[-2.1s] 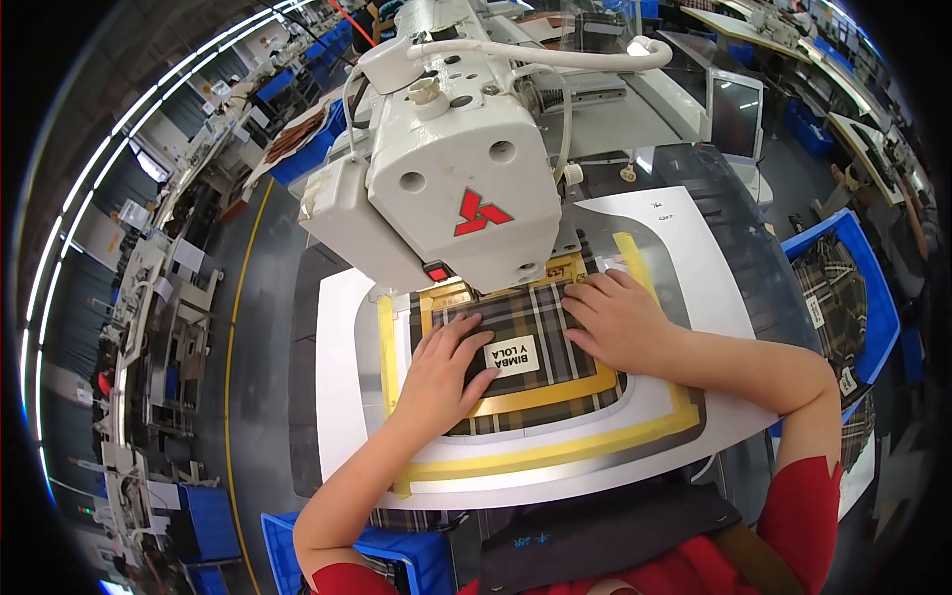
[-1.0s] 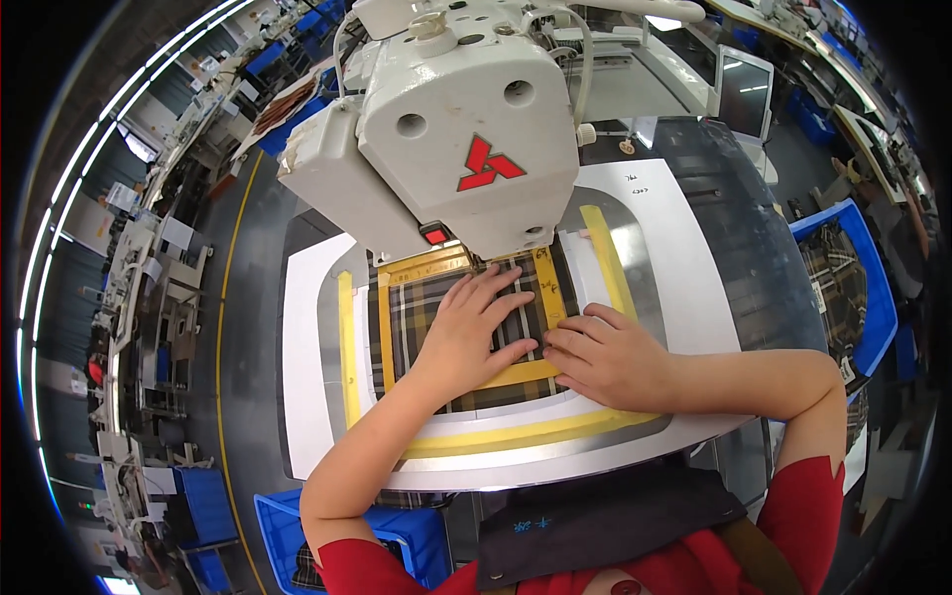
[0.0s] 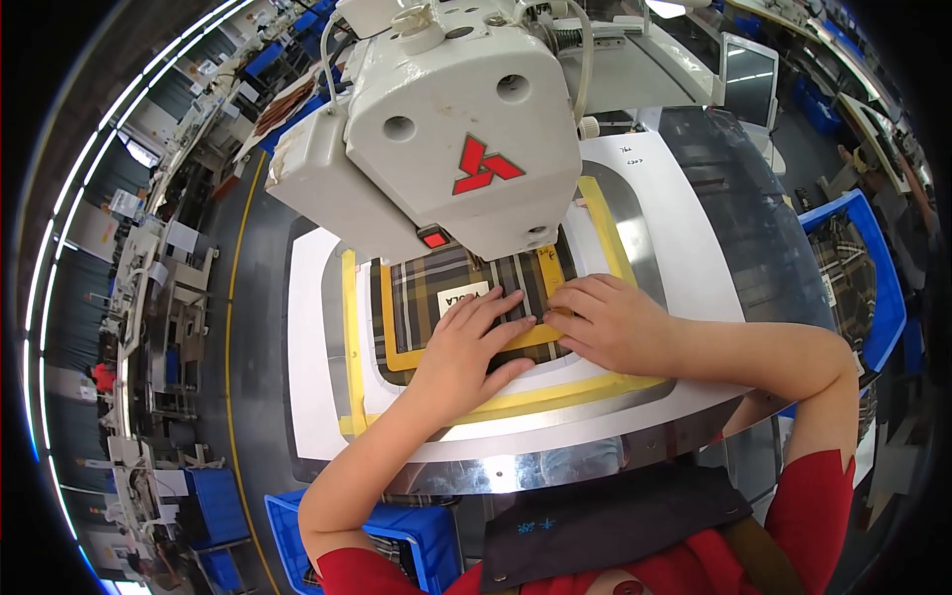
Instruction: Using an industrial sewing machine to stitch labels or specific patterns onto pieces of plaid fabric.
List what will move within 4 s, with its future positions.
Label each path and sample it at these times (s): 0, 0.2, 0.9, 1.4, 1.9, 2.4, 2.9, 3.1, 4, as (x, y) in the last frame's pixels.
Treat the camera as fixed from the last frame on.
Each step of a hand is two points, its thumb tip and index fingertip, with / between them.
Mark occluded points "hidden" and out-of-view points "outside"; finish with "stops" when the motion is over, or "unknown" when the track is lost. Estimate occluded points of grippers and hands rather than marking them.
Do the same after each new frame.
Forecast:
plaid fabric piece with white label: (469, 302) (467, 299) (459, 293) (469, 292) (465, 297) (476, 296) (502, 287) (550, 292) (317, 555)
left hand: (527, 364)/(530, 320) (528, 355)/(529, 313) (533, 331)/(519, 286) (529, 333)/(521, 293) (527, 361)/(525, 346) (453, 426)/(453, 413) (450, 419)/(451, 411) (445, 430)/(447, 415) (324, 550)/(315, 546)
right hand: (569, 343)/(553, 320) (568, 333)/(555, 312) (567, 300)/(555, 286) (572, 307)/(567, 269) (563, 315)/(558, 270) (582, 330)/(574, 278) (617, 300)/(615, 291) (661, 295)/(663, 293) (555, 455)/(543, 454)

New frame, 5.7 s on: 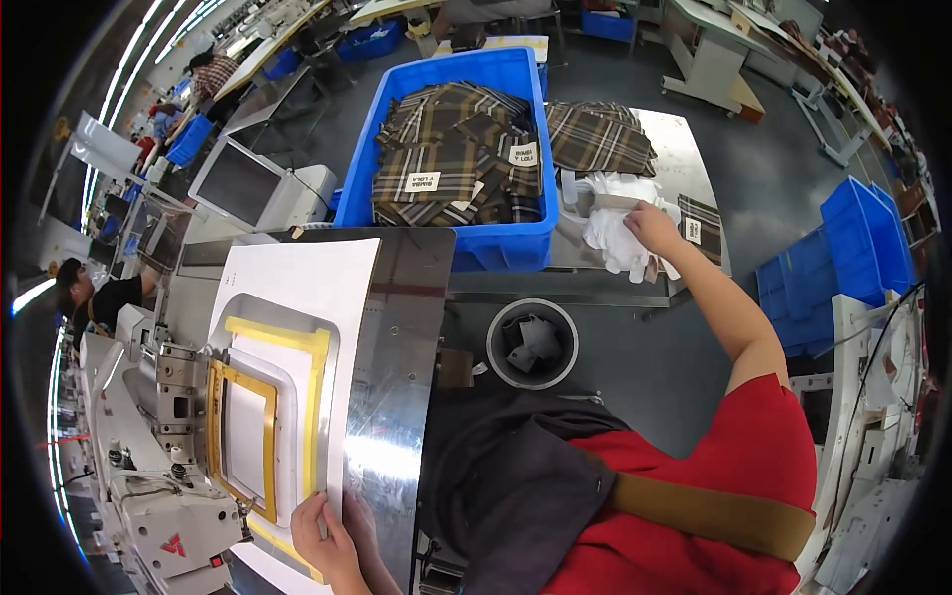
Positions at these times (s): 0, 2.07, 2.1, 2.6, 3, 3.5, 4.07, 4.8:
white rounded strip: hidden (364, 486) (364, 485) (354, 532) (332, 541) (327, 560) (364, 516) (345, 530)
left hand: (325, 505)/(320, 497) (362, 505)/(347, 496) (363, 507)/(347, 498) (341, 537)/(338, 528) (320, 549)/(321, 546) (337, 573)/(328, 562) (345, 537)/(342, 531) outside
right hand: (625, 224)/(627, 223) outside outside (540, 561)/(455, 587) (573, 418)/(532, 419) (563, 387)/(536, 384) (531, 392)/(533, 380) (531, 386)/(531, 361)

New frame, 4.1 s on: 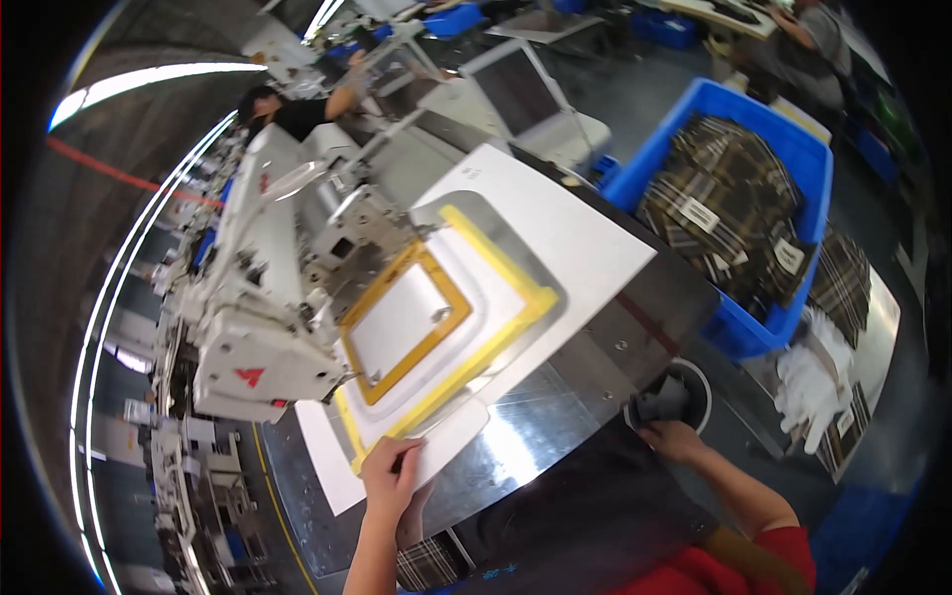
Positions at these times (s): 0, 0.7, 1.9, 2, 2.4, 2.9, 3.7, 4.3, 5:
left hand: (413, 446)/(415, 440) outside outside outside outside outside (429, 465)/(418, 432) (431, 406)/(433, 401) (378, 394)/(376, 397)
right hand: (642, 445)/(648, 435) (656, 446)/(671, 427) (594, 486)/(588, 477) (585, 493)/(579, 484) (576, 505)/(571, 497) (573, 500)/(566, 493) (478, 424)/(477, 415) (443, 404)/(451, 391) (437, 396)/(448, 387)

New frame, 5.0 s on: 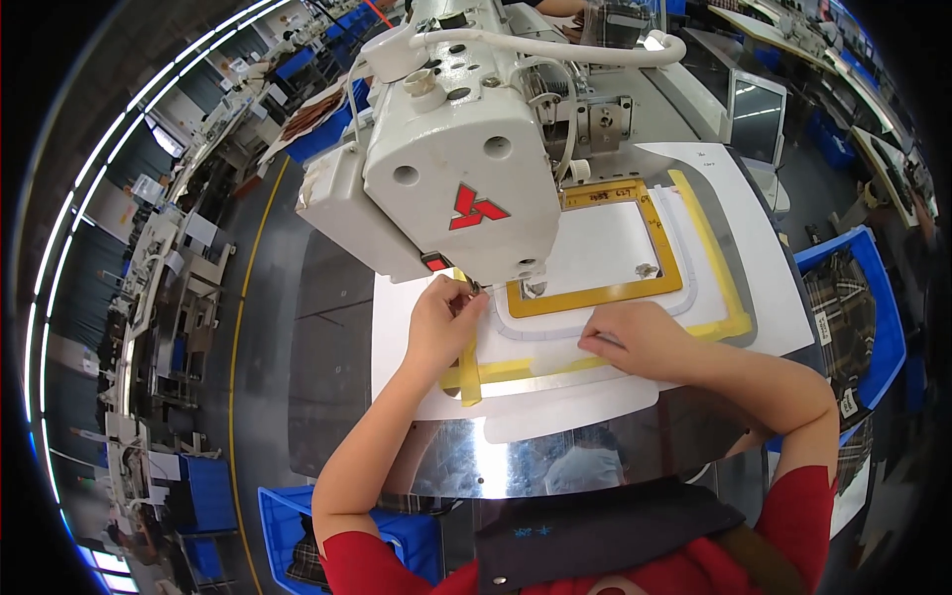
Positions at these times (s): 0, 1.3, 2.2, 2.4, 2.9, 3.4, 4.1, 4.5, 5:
plain plaid fabric piece: hidden hidden hidden hidden hidden (396, 478) (380, 480) (394, 485) (309, 439)
white rounded strip: (573, 411) (573, 411) (573, 411) (573, 411) (573, 411) (572, 408) (562, 419) (554, 430) (550, 442)
white rectangular backing sheet: hidden (589, 253) (598, 245) (611, 244) (598, 257) stops
left hand: (488, 303)/(478, 303) (554, 360)/(543, 301) (576, 378)/(578, 355) (573, 374)/(578, 356) (567, 356)/(571, 343) (367, 457)/(364, 459) (399, 459)/(399, 460) (342, 471)/(346, 474) (317, 398)/(325, 401)
right hand: (581, 347)/(588, 342) (635, 278)/(666, 268) (595, 302)/(583, 278) (545, 329)/(536, 301) (660, 281)/(648, 259) (630, 411)/(609, 390) (616, 426)/(591, 413) (613, 440)/(583, 430) (587, 456)/(562, 447)

